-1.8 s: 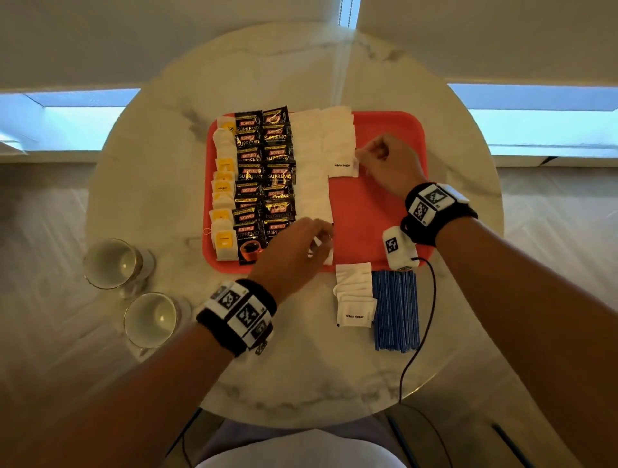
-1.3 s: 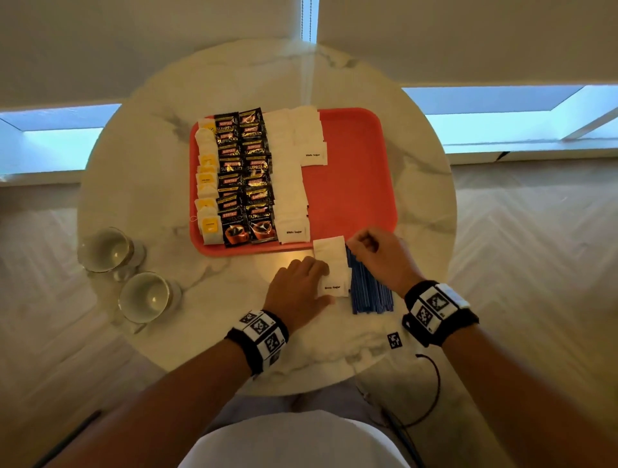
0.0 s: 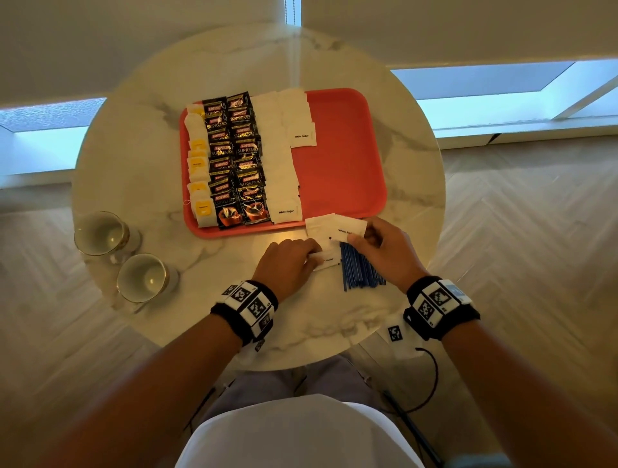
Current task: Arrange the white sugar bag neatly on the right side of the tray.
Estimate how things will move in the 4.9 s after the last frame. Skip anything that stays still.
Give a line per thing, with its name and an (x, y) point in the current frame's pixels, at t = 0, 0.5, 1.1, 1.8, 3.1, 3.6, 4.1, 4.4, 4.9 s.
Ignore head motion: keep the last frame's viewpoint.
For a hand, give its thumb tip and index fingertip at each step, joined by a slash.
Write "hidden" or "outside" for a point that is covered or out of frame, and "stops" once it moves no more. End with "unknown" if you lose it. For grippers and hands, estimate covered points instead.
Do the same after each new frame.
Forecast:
white sugar packet: (349, 230) (328, 159) (306, 146) hidden hidden hidden hidden hidden hidden
white sugar packet: (326, 259) (309, 207) (299, 177) (311, 148) (304, 151) stops
white sugar packet: hidden (325, 255) (325, 255) (325, 255) (325, 255) (328, 239) (340, 234) (335, 219) (311, 165)
white sugar packet: hidden hidden hidden hidden hidden (326, 255) (326, 255) (319, 243) (304, 221)
left hand: (319, 255)/(316, 252) (297, 203)/(299, 201) (290, 175)/(292, 169) (293, 150)/(294, 143) (312, 254)/(310, 249) (323, 241)/(317, 237) (324, 260)/(315, 248) (311, 245)/(306, 245) (294, 219)/(292, 213)
right hand: (351, 236)/(357, 235) (333, 155)/(339, 163) (310, 138)/(320, 137) (316, 140)/(322, 141) (345, 244)/(345, 243) (338, 239)/(347, 238) (349, 231)/(357, 230) (346, 217)/(354, 216) (319, 160)/(327, 157)

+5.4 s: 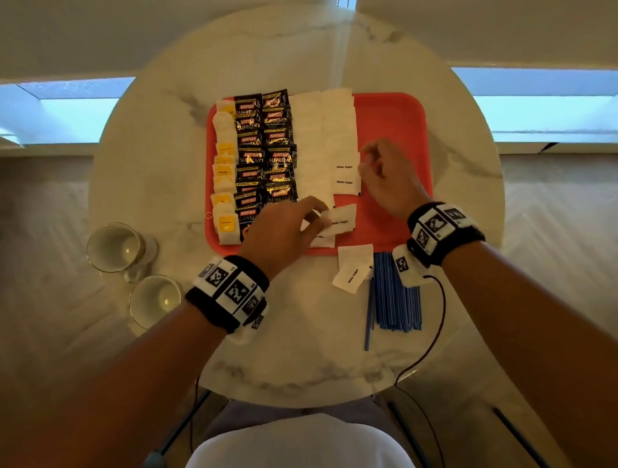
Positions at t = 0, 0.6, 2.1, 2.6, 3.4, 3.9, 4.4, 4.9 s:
white sugar packet: (338, 220) (350, 189) (348, 191) (348, 191) hidden hidden hidden hidden
white sugar packet: (356, 256) (356, 256) (380, 253) (362, 210) (346, 194) hidden hidden hidden
white sugar packet: (351, 275) (351, 275) (357, 276) (337, 260) (347, 215) (349, 207) stops
left hand: (329, 218)/(326, 208) (334, 206)/(328, 202) (346, 270)/(338, 268) (325, 251)/(324, 248) (335, 205)/(334, 203) (334, 233)/(335, 228) (353, 271)/(347, 251) (343, 255)/(340, 254)
right hand: (362, 165)/(361, 158) (355, 189)/(360, 180) (388, 254)/(391, 255) (369, 214)/(370, 204) (355, 204)/(349, 194) (352, 210)/(362, 197) (376, 221)/(377, 220) (373, 258)/(368, 239)

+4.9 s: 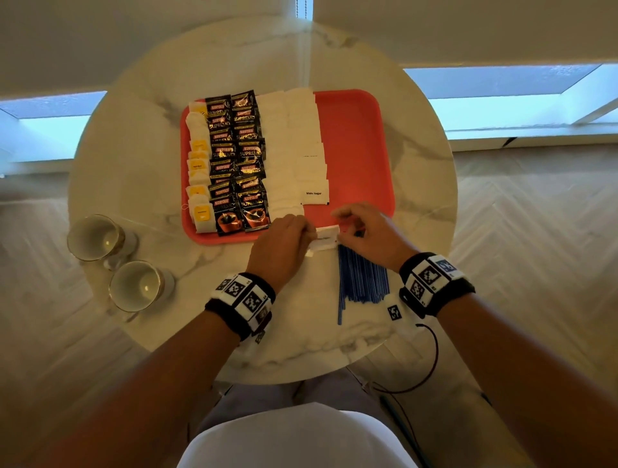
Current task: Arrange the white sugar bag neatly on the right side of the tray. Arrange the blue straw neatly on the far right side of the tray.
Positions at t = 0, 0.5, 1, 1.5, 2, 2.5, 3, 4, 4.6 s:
white sugar packet: (324, 236) (343, 213) (323, 200) (315, 198) hidden hidden hidden hidden hidden
white sugar packet: hidden (327, 238) (315, 235) (312, 221) (319, 212) stops
bunch of blue straws: (376, 275) (376, 275) (376, 275) (376, 275) (376, 275) (376, 275) (368, 267) (374, 258) (373, 234)
left hand: (311, 234)/(309, 235) (322, 238)/(320, 225) (301, 239)/(304, 236) (297, 217)/(304, 208) (301, 204)/(304, 192) (310, 251)/(313, 243) (349, 280)/(348, 254) (334, 261)/(337, 241) (342, 223)/(345, 213)
right hand: (339, 235)/(333, 218) (349, 215)/(347, 213) (328, 206)/(332, 198) (330, 192)/(330, 186) (327, 210)/(333, 205) (346, 202)/(351, 205) (358, 250)/(373, 259) (364, 242)/(368, 255) (359, 226)/(359, 231)

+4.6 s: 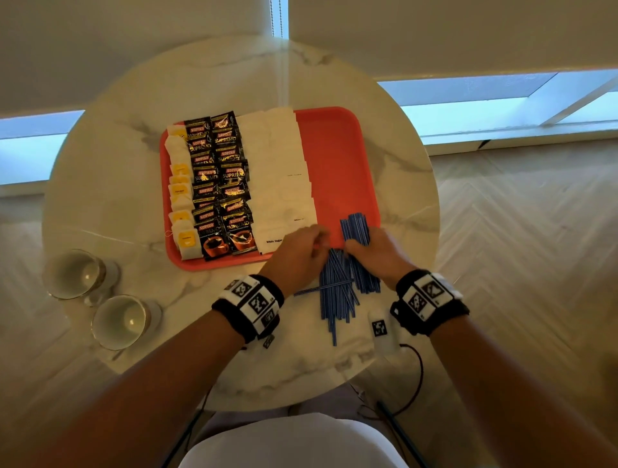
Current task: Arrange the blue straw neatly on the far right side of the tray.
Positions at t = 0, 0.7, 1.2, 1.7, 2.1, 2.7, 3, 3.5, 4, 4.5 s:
bunch of blue straws: (360, 253) (340, 173) stops
bunch of blue straws: (337, 287) (337, 287) (337, 287) (337, 287) (337, 287) (334, 289) (334, 289) (328, 289) (328, 271) (336, 270)
left hand: (329, 243)/(332, 232) (319, 167)/(326, 163) (320, 165)/(325, 165) (319, 176)/(323, 171) (320, 286)/(316, 279) (325, 276)/(328, 264) (309, 281)/(312, 273) (308, 265)/(313, 257) (297, 266)/(304, 260) (288, 272)/(294, 265)
right hand: (346, 244)/(346, 250) (324, 162)/(336, 166) (357, 166)/(353, 169) (352, 183)/(351, 187) (347, 279)/(355, 282) (340, 305)/(352, 313) (356, 276)/(354, 281) (319, 289)/(340, 282) (324, 280)/(335, 271) (337, 278)/(344, 276)

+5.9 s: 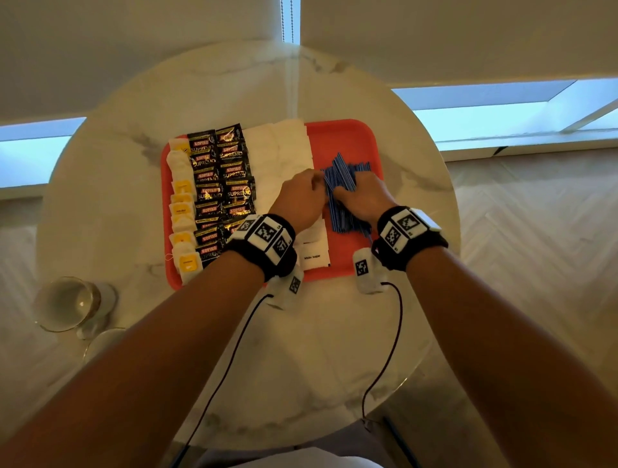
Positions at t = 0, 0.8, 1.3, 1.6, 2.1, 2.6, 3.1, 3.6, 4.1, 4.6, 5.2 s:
left hand: (319, 182)/(326, 176) (321, 180)/(327, 173) (325, 191)/(327, 185) (325, 191)/(325, 172) (350, 238)/(336, 197) (342, 249)/(336, 199) (339, 238)/(331, 195) (338, 234)/(331, 194) (341, 230)/(333, 195) (359, 233)/(356, 210) (330, 214)/(329, 179)
right hand: (336, 188)/(341, 196) (337, 190)/(340, 189) (354, 194)/(345, 189) (351, 155)/(343, 155) (319, 143)/(310, 143) (323, 140)/(309, 144) (329, 137)/(317, 132) (309, 140)/(307, 127) (317, 140)/(312, 137) (330, 151)/(319, 154) (332, 151)/(323, 152)

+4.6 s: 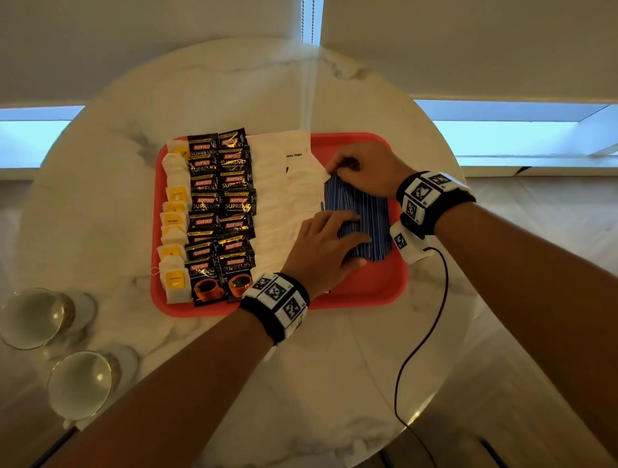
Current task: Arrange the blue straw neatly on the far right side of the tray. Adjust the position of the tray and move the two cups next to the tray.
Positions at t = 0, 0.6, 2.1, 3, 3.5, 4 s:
bunch of blue straws: (372, 218) (376, 224) (382, 237) (355, 325) stops
bunch of blue straws: (342, 210) (352, 224) (355, 235) (313, 327) stops
left hand: (366, 263)/(365, 237) (336, 240)/(338, 200) (355, 269)/(351, 219) (251, 271)/(244, 253) (208, 325)/(208, 310) (214, 297)/(214, 288)
right hand: (342, 169)/(330, 171) (344, 168)/(334, 169) (369, 179)/(358, 178) (369, 232)/(359, 231) (348, 312)/(344, 301) (355, 290)/(351, 282)

